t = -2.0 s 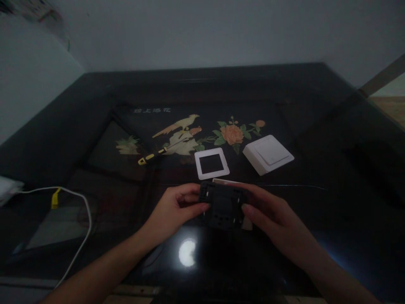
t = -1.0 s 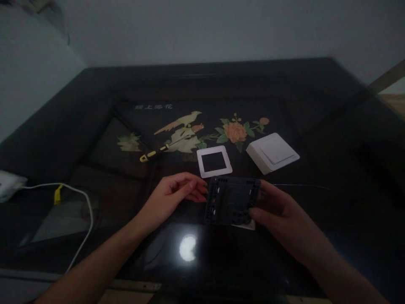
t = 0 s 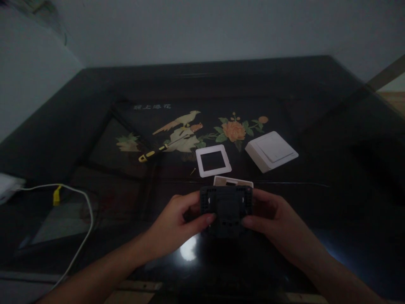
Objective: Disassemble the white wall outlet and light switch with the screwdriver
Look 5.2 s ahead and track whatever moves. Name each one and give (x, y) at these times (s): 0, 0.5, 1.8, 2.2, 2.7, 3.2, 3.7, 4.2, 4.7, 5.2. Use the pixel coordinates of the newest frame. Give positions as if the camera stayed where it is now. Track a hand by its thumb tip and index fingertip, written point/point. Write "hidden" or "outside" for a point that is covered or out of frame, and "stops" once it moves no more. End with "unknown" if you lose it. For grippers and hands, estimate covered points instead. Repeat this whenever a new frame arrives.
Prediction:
black outlet socket module: (226, 211) (222, 209) (154, 185) (144, 179) (142, 184) (131, 175) stops
white outlet faceplate frame: (213, 160) (213, 160) (207, 162) (181, 161) (166, 152) (155, 139) stops
white outlet back box: (233, 183) (233, 183) (233, 183) (233, 183) (233, 183) (233, 183) (202, 184) (171, 160) (169, 159) (171, 156)
yellow and black screwdriver: (161, 149) (161, 149) (161, 149) (161, 149) (161, 149) (161, 149) (161, 149) (161, 149) (161, 149) (145, 120)
left hand: (217, 218)/(219, 212) (214, 206)/(223, 200) (150, 172)/(150, 159) (137, 168)/(140, 159) (146, 176)/(150, 168) (168, 190)/(175, 189) (160, 173)/(170, 171) (152, 166)/(156, 153) (138, 145)/(139, 136) (145, 123)/(142, 117)
right hand: (237, 222)/(230, 199) (245, 203)/(237, 202) (205, 160)/(208, 156) (180, 160)/(181, 152) (162, 151)/(164, 143) (213, 173)/(207, 166) (208, 199)/(200, 172) (171, 175)/(172, 151) (178, 184)/(176, 162) (276, 180)/(265, 171)

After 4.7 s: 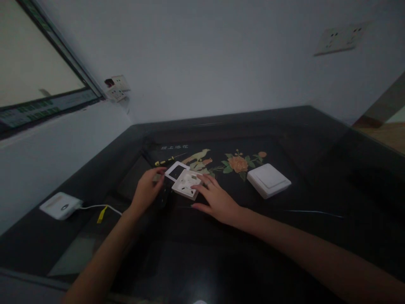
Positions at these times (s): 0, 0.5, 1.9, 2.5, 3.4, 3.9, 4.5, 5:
yellow and black screwdriver: (170, 159) (173, 156) (230, 195) (223, 189) (242, 172) (282, 175) (255, 164) (251, 165)
white light switch box: (269, 181) (269, 181) (264, 214) (235, 241) (234, 235) (232, 228) stops
left hand: (164, 175)/(165, 169) (169, 159)/(167, 155) (229, 198)/(232, 185) (245, 276)/(226, 204) (246, 269)/(231, 206) (235, 236)/(222, 198) (240, 219)/(237, 197) (245, 269)/(230, 191)
right hand: (193, 206)/(191, 188) (270, 201)/(260, 193) (268, 233)/(254, 191) (237, 227)/(224, 205) (244, 181)/(236, 167) (290, 149)/(295, 153) (258, 120)/(259, 159) (242, 133)/(256, 159)

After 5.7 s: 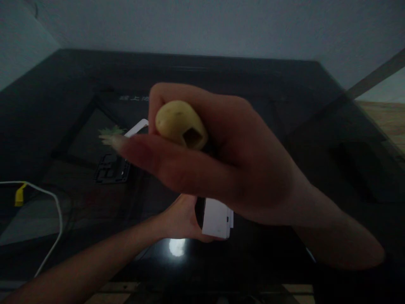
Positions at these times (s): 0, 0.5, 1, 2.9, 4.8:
yellow and black screwdriver: hidden (116, 169) (306, 77) (149, 168) hidden
white light switch box: (216, 218) (215, 220) (219, 205) (213, 221) hidden
left hand: (224, 246)/(228, 198) (224, 244)/(224, 205) (225, 242)/(220, 174) (221, 241)/(221, 198) unknown

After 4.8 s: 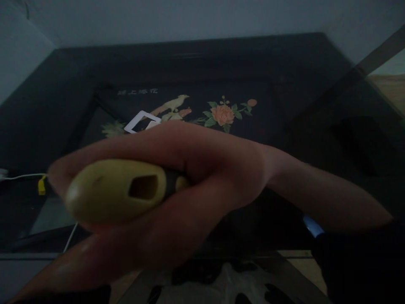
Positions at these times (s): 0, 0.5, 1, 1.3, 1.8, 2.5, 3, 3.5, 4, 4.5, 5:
yellow and black screwdriver: hidden hidden (206, 130) (251, 165) (260, 156) (272, 140) (246, 162) (245, 157) (285, 156) (279, 154) (282, 159)
white light switch box: hidden hidden (203, 187) (199, 163) (199, 162) (213, 169) (214, 172) (213, 177) stops
white switch faceplate frame: hidden hidden hidden hidden (253, 182) (248, 149) (245, 146) (246, 143) stops
white switch rocker: hidden hidden hidden hidden hidden (217, 162) (221, 173) (219, 177) (215, 178) stops
white switch rocker: hidden hidden hidden hidden hidden (206, 169) (208, 166) (206, 172) (203, 176) stops

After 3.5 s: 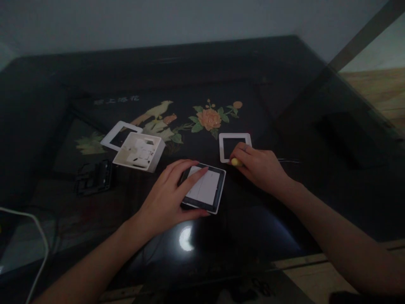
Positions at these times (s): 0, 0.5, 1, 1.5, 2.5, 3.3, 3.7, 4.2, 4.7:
yellow and black screwdriver: (235, 162) (275, 163) (269, 160) (273, 167) (264, 166) (258, 183) (253, 183) (250, 175) (247, 175)
white light switch box: (203, 188) (201, 188) (201, 187) (203, 188) (202, 187) (198, 187) (198, 186) (196, 186) (195, 183)
white switch rocker: (210, 187) (206, 189) (206, 187) (206, 186) (206, 184) (204, 183) (203, 184) (201, 183) (199, 182)
white switch rocker: (196, 184) (192, 189) (193, 191) (194, 192) (193, 191) (191, 186) (191, 186) (189, 187) (187, 186)
left hand: (206, 209)/(208, 168) (207, 209)/(210, 171) (207, 207)/(209, 171) (209, 207)/(206, 169) (211, 209)/(205, 165) (199, 191)/(202, 163) (198, 190)/(203, 165) (208, 210)/(203, 164) (207, 204)/(200, 161)
right hand: (236, 160)/(231, 160) (284, 140)/(292, 144) (272, 143)/(281, 146) (278, 155)/(284, 155) (271, 172)/(268, 166) (261, 189)/(251, 187) (253, 186)/(246, 187) (250, 177)/(243, 176) (250, 179)/(243, 173)

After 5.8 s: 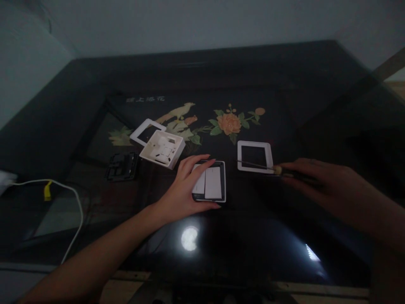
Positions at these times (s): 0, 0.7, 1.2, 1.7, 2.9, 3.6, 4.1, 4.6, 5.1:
yellow and black screwdriver: (283, 171) (269, 166) (279, 156) (282, 170) (267, 192) (266, 193) (270, 181) (269, 170) (311, 170)
white light switch box: (209, 182) (215, 198) (215, 198) (215, 198) (217, 201) (217, 201) (220, 204) stops
white switch rocker: (213, 182) (197, 161) (219, 152) (227, 153) stops
white switch rocker: (199, 182) (206, 197) (206, 197) (206, 197) (208, 199) (207, 198) (210, 159) (215, 153) (214, 153)
left hand: (220, 209)/(218, 162) (205, 176)/(199, 149) (223, 165)/(219, 147) (219, 161)/(222, 141) (214, 219)/(218, 180) (215, 216)/(213, 179) (214, 168)/(212, 149) (212, 159)/(215, 138) (209, 182)/(217, 180)
right hand: (282, 181)/(269, 172) (275, 175)/(263, 160) (284, 165)/(272, 151) (287, 177)/(284, 163) (275, 197)/(265, 188) (271, 196)/(256, 192) (274, 186)/(264, 181) (282, 176)/(262, 163) (333, 144)/(331, 138)

